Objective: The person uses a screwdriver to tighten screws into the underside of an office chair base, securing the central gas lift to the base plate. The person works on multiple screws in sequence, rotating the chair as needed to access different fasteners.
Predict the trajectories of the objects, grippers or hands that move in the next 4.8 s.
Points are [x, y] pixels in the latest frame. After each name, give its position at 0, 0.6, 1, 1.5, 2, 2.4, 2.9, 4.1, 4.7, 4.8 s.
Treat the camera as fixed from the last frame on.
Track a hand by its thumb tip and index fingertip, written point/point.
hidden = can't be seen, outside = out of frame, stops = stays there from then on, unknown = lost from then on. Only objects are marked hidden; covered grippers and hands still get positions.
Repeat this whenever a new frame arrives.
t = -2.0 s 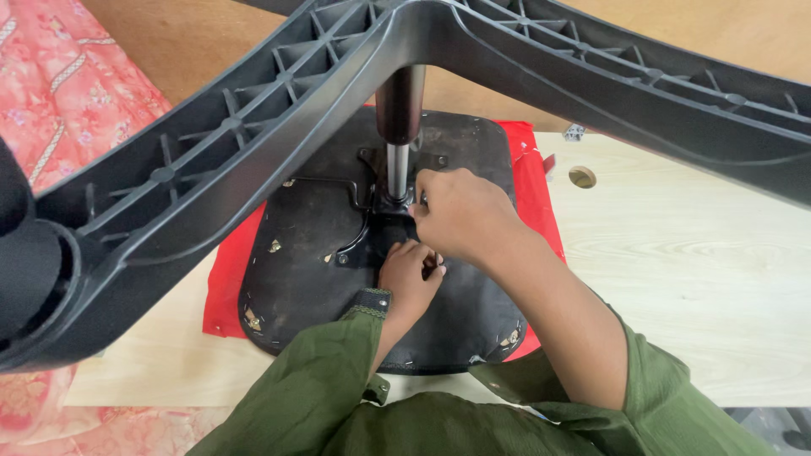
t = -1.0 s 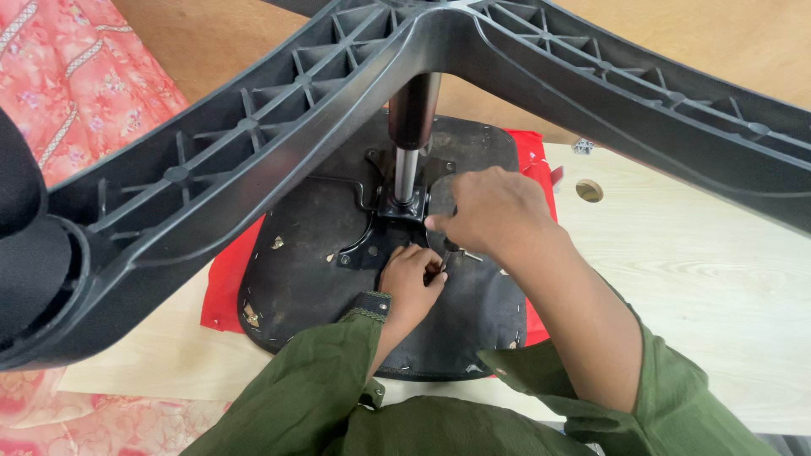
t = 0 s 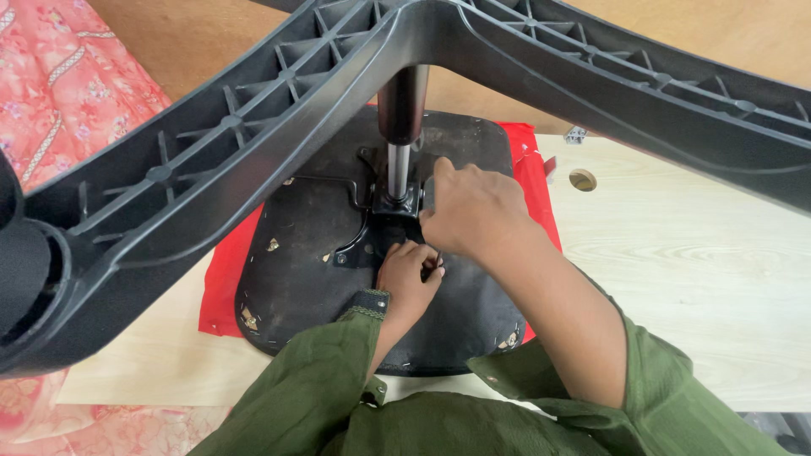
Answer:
right hand: [433, 212]/[453, 191] [442, 208]/[457, 182] [437, 204]/[462, 189] [434, 212]/[446, 178] [427, 209]/[459, 188] [451, 225]/[443, 215] [433, 206]/[454, 216] [435, 211]/[456, 213] [447, 218]/[446, 214] [450, 222]/[449, 213]

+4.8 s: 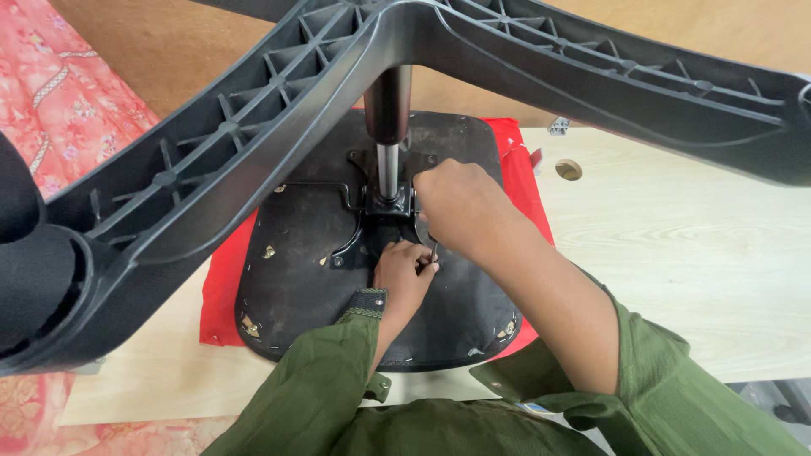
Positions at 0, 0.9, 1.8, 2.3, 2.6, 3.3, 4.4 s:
black-handled screwdriver: [433, 238] [503, 185] [512, 207] [494, 202] [454, 202] [443, 187] [321, 213]
metal screw: hidden hidden [459, 220] [345, 258] [322, 260] [345, 255] [336, 264]
left hand: [434, 266]/[430, 260] [431, 271]/[433, 256] [459, 247]/[455, 245] [352, 258]/[351, 243] [322, 257]/[322, 240] [329, 262]/[346, 251] [342, 262]/[340, 250]
right hand: [440, 215]/[439, 205] [508, 178]/[534, 153] [504, 206]/[529, 202] [486, 196]/[510, 186] [447, 213]/[466, 195] [436, 197]/[456, 192] [321, 212]/[329, 195]

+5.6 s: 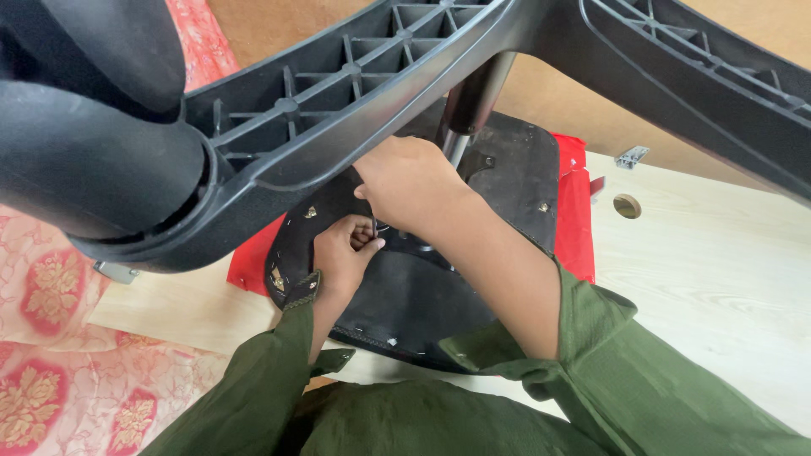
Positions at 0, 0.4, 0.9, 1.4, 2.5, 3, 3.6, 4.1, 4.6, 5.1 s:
black-handled screwdriver: [375, 223] [375, 228] [374, 228] [373, 228] hidden hidden hidden hidden [376, 221] [393, 214]
right hand: [363, 195]/[360, 161] [361, 188]/[371, 172] [335, 187]/[340, 173] [341, 184]/[360, 176] [364, 220]/[370, 210] [359, 175]/[368, 179] [352, 180]/[360, 188] [346, 190]/[356, 196] [355, 161]/[376, 169] [378, 175]/[407, 167]

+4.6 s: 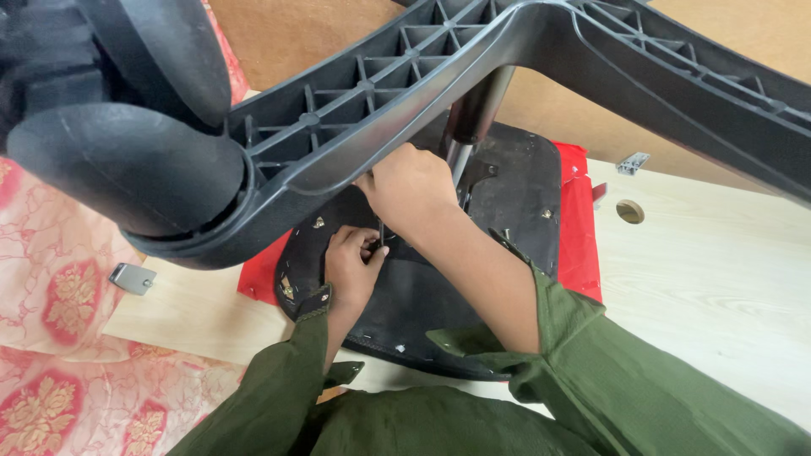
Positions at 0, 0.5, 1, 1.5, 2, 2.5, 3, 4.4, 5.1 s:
black-handled screwdriver: [381, 229] [398, 221] [406, 215] [407, 216] [418, 212] [423, 208] [563, 196] [598, 201] [621, 214]
metal screw: hidden hidden hidden hidden hidden hidden [514, 229] [512, 204] hidden
left hand: [386, 249]/[378, 236] [398, 253]/[383, 229] [400, 256]/[378, 235] [401, 256]/[377, 237] [401, 255]/[376, 240] [401, 253]/[377, 237] [478, 262]/[472, 255] [509, 207]/[514, 203] [482, 170]/[491, 162]
right hand: [360, 172]/[381, 179] [383, 184]/[411, 176] [401, 189]/[427, 184] [404, 190]/[428, 184] [421, 185]/[442, 185] [418, 186]/[441, 180] [570, 162]/[588, 166] [604, 180]/[614, 150] [625, 203]/[629, 198]

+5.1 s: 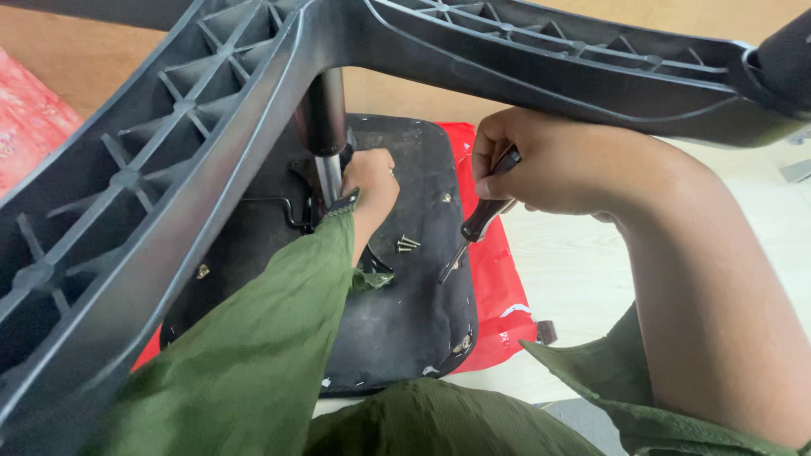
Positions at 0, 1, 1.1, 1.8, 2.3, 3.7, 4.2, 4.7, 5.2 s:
black-handled screwdriver: [488, 206] [426, 128] [420, 120] [406, 107] [412, 103] [401, 102] [396, 104] [394, 109] [394, 118]
left hand: [383, 175]/[389, 165] [375, 152]/[376, 138] [375, 152]/[376, 141] [375, 154]/[376, 152] [372, 160]/[370, 148] [373, 156]/[373, 150] [372, 149]/[376, 146] [376, 157]/[374, 148] [380, 245]/[381, 222]
right hand: [488, 195]/[492, 188] [422, 109]/[432, 100] [417, 105]/[427, 101] [410, 92]/[414, 95] [418, 83]/[423, 79] [398, 90]/[399, 79] [393, 94]/[396, 83] [392, 104]/[395, 91] [411, 109]/[395, 100]

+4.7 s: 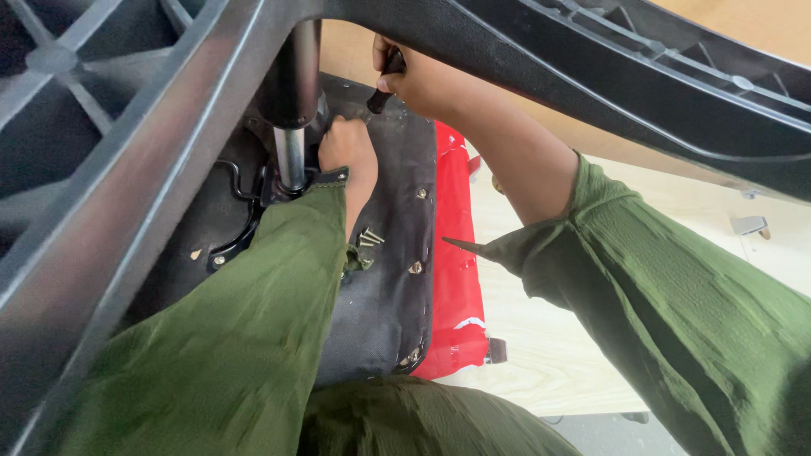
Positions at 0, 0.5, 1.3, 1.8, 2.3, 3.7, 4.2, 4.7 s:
black-handled screwdriver: [383, 92] [380, 103] [366, 103] [370, 101] [371, 107] [377, 105] [375, 100] [373, 98]
left hand: [354, 141]/[352, 130] [343, 244]/[348, 218] [345, 271]/[348, 239] stops
right hand: [380, 86]/[386, 73] [401, 96]/[385, 82] [369, 81]/[375, 73] [363, 58]/[368, 67] [363, 74]/[385, 85] [362, 65]/[393, 70] [362, 55]/[378, 60] [360, 64]/[390, 87]

